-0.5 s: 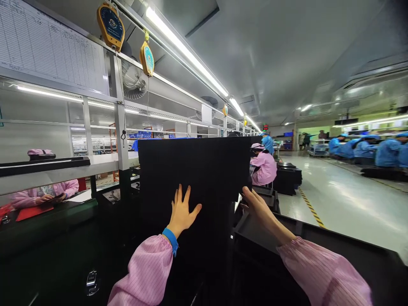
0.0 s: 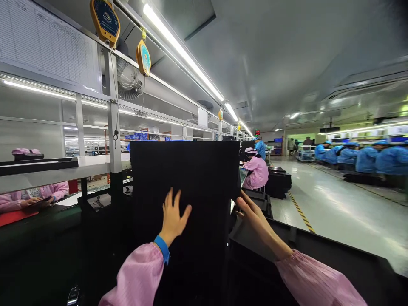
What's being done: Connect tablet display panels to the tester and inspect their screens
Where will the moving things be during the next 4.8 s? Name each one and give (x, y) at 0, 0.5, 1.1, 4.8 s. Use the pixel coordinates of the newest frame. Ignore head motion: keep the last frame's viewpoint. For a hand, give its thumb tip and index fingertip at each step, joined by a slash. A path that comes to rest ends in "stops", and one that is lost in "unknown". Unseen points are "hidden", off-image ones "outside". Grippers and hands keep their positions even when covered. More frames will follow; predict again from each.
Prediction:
tall stack of black foam trays: (183, 208) (182, 205) (182, 202) (153, 204)
left hand: (186, 203)/(178, 189) (141, 167)/(137, 166) (142, 169)/(137, 168) outside

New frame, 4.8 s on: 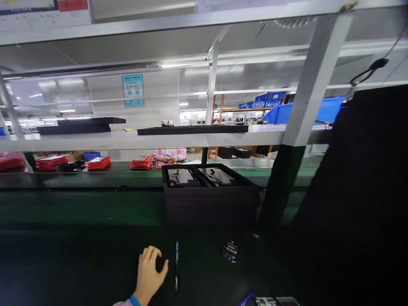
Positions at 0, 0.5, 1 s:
black foam trays for display panels: (210, 196) (202, 198) (196, 199)
left hand: (161, 261)/(161, 260) (154, 265)/(153, 262) (154, 265)/(154, 263)

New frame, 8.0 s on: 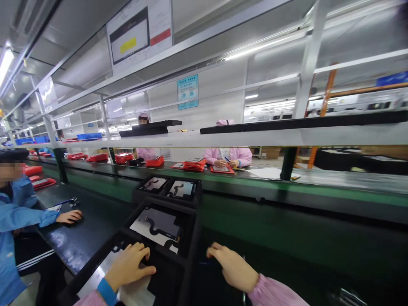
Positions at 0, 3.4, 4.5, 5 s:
black foam trays for display panels: (137, 259) outside stops
tablet display panel with black flex cable: (118, 279) hidden outside outside
right hand: (233, 268)/(211, 259) outside unknown

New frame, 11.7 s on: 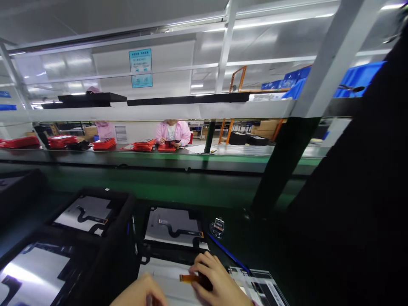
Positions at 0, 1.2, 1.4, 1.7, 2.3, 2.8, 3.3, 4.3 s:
tablet display panel with black flex cable: (171, 279) (178, 289) (179, 289) (179, 289) (179, 289) (180, 290) (180, 290) (177, 283)
tester connector with orange flex and blue cable: (199, 280) (210, 271) (210, 279) (209, 276) (211, 273) (213, 275) (212, 273) (212, 277)
left hand: outside (201, 271)/(197, 279) (202, 272)/(199, 282) (203, 275)/(200, 285) (202, 274)/(199, 285) (200, 281)/(195, 292) (199, 278)/(193, 287) (201, 280)/(192, 286)
right hand: (202, 286)/(193, 278) (206, 262)/(209, 269) (206, 265)/(210, 269) (204, 263)/(209, 269) (203, 263)/(208, 270) (201, 270)/(205, 276) (200, 265)/(205, 269) (197, 269)/(201, 277)

